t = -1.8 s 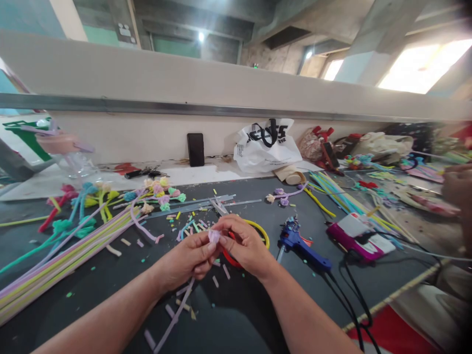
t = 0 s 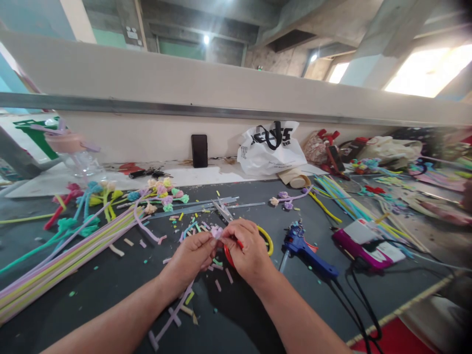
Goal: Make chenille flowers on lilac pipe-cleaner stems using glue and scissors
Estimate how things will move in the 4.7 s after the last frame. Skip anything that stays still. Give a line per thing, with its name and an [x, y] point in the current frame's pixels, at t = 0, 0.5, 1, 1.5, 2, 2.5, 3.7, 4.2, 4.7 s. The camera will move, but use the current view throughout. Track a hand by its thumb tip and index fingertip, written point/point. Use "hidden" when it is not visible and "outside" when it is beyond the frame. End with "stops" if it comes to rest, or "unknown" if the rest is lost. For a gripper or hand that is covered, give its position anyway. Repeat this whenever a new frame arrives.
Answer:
lilac chenille flower on pipe-cleaner stem: [217, 234] [217, 234] [215, 242] [217, 236] [216, 233] [216, 236] [208, 223] [217, 229] [237, 213]
left hand: [221, 238]/[217, 250] [219, 240]/[217, 252] [212, 249]/[210, 262] [216, 241]/[212, 254] [214, 239]/[208, 255] [213, 242]/[209, 256] [210, 230]/[210, 238] [212, 241]/[220, 247] [230, 256]/[222, 276]
right hand: [224, 237]/[223, 241] [227, 237]/[226, 241] [239, 236]/[233, 235] [232, 236]/[228, 237] [226, 239]/[222, 238] [223, 238]/[221, 240] [214, 236]/[204, 234] [216, 236]/[207, 237] [240, 222]/[237, 224]

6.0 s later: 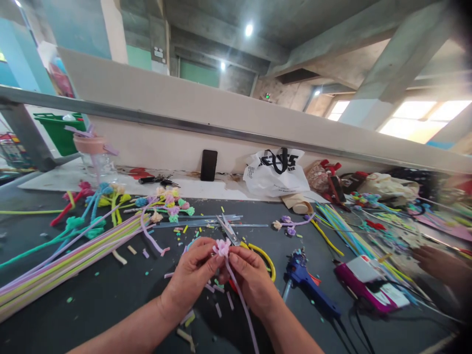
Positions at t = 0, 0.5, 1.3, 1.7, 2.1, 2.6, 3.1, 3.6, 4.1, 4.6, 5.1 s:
left hand: [223, 256]/[227, 261] [222, 260]/[227, 257] [219, 250]/[221, 255] [222, 255]/[222, 263] [220, 248]/[221, 250] [224, 255]/[220, 260] [224, 256]/[222, 258] [222, 260]/[220, 270] [222, 259]/[221, 273] [224, 260]/[224, 270] [222, 253]/[218, 261]
right hand: [231, 256]/[224, 254] [237, 256]/[232, 266] [222, 257]/[220, 267] [221, 256]/[215, 271] [227, 251]/[231, 251] [233, 253]/[237, 258] [233, 255]/[234, 259] [231, 255]/[232, 259] [231, 255]/[231, 259] [235, 261]/[235, 262] [249, 249]/[249, 246]

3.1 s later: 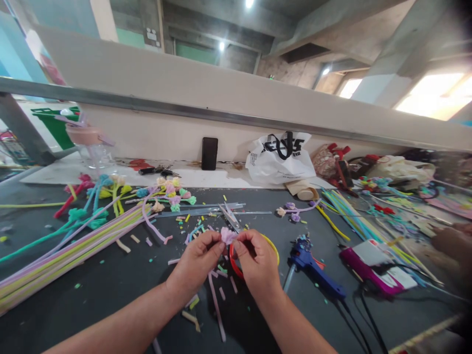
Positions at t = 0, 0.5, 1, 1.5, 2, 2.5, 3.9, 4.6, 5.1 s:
lilac chenille flower on pipe-cleaner stem: [228, 237] [228, 238] [228, 239] [229, 242] [222, 236] [217, 232] [222, 235] [212, 229] [218, 233]
left hand: [226, 243]/[225, 245] [225, 247]/[223, 257] [225, 246]/[224, 259] [226, 247]/[227, 257] [224, 241]/[221, 248] [218, 239]/[214, 246] [224, 241]/[217, 251] [217, 236]/[212, 245] [218, 238]/[215, 245]
right hand: [236, 242]/[236, 245] [234, 242]/[235, 246] [234, 242]/[234, 246] [237, 248]/[238, 249] [252, 235]/[252, 233] [247, 236]/[246, 233] [231, 240]/[232, 244] [232, 242]/[228, 246] [324, 281]/[315, 260]

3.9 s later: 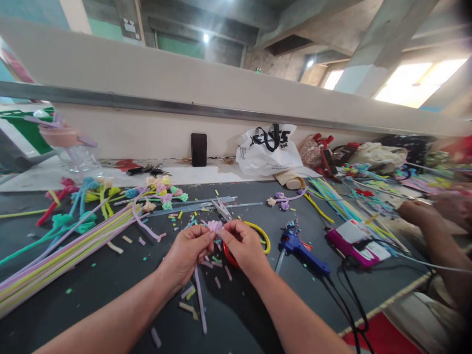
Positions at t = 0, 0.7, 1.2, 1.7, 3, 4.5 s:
lilac chenille flower on pipe-cleaner stem: [215, 227] [204, 223] [210, 226] [205, 220] stops
blue hot glue gun: [299, 249] [299, 249] [298, 248] [278, 238] [238, 246] [252, 240]
left hand: [216, 232]/[211, 243] [210, 228]/[205, 238] [210, 230]/[209, 238] [207, 223]/[205, 233] stops
right hand: [223, 231]/[225, 235] [225, 233]/[221, 238] [311, 260]/[303, 242] [264, 245]/[260, 234] [225, 252]/[225, 250] [237, 241]/[240, 233]

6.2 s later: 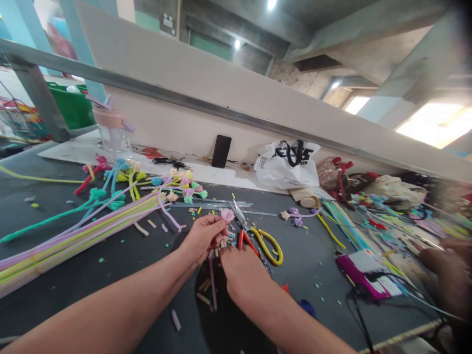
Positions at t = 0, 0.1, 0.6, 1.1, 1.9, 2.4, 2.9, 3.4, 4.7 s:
lilac chenille flower on pipe-cleaner stem: [227, 216] [228, 218] [236, 226] [234, 226] [235, 226] [237, 227] [236, 228] [237, 229] [240, 233]
left hand: [228, 221]/[226, 231] [229, 222]/[226, 232] [237, 229]/[231, 238] [238, 230]/[232, 239] [237, 229]/[232, 240] [239, 230]/[233, 242] [237, 231]/[232, 243] [238, 234]/[233, 245] [237, 237]/[235, 243]
right hand: [231, 266]/[223, 263] [236, 263]/[227, 262] [250, 228]/[243, 233] [246, 226]/[240, 232] [249, 221]/[243, 226] [247, 225]/[244, 231] [249, 227]/[244, 232] [247, 229]/[241, 232] [246, 241]/[246, 224]

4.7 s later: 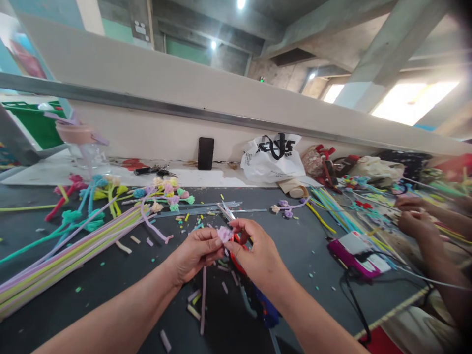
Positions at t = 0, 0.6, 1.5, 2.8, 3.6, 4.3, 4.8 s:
lilac chenille flower on pipe-cleaner stem: [224, 235] [225, 237] [214, 226] [216, 229] [220, 230] [219, 230] [213, 226]
blue hot glue gun: [267, 308] [267, 308] [267, 308] [253, 279] [250, 276] [268, 317] [277, 320]
left hand: [222, 240]/[221, 247] [222, 243]/[222, 249] [215, 235]/[213, 241] [217, 236]/[215, 242] [218, 239]/[213, 243] [217, 237]/[214, 242] [212, 234]/[210, 238]
right hand: [232, 243]/[230, 225] [233, 242]/[230, 228] [283, 271]/[278, 255] [251, 279]/[250, 269] [251, 279]/[250, 271] [284, 305]/[266, 300] [320, 318]/[281, 302]

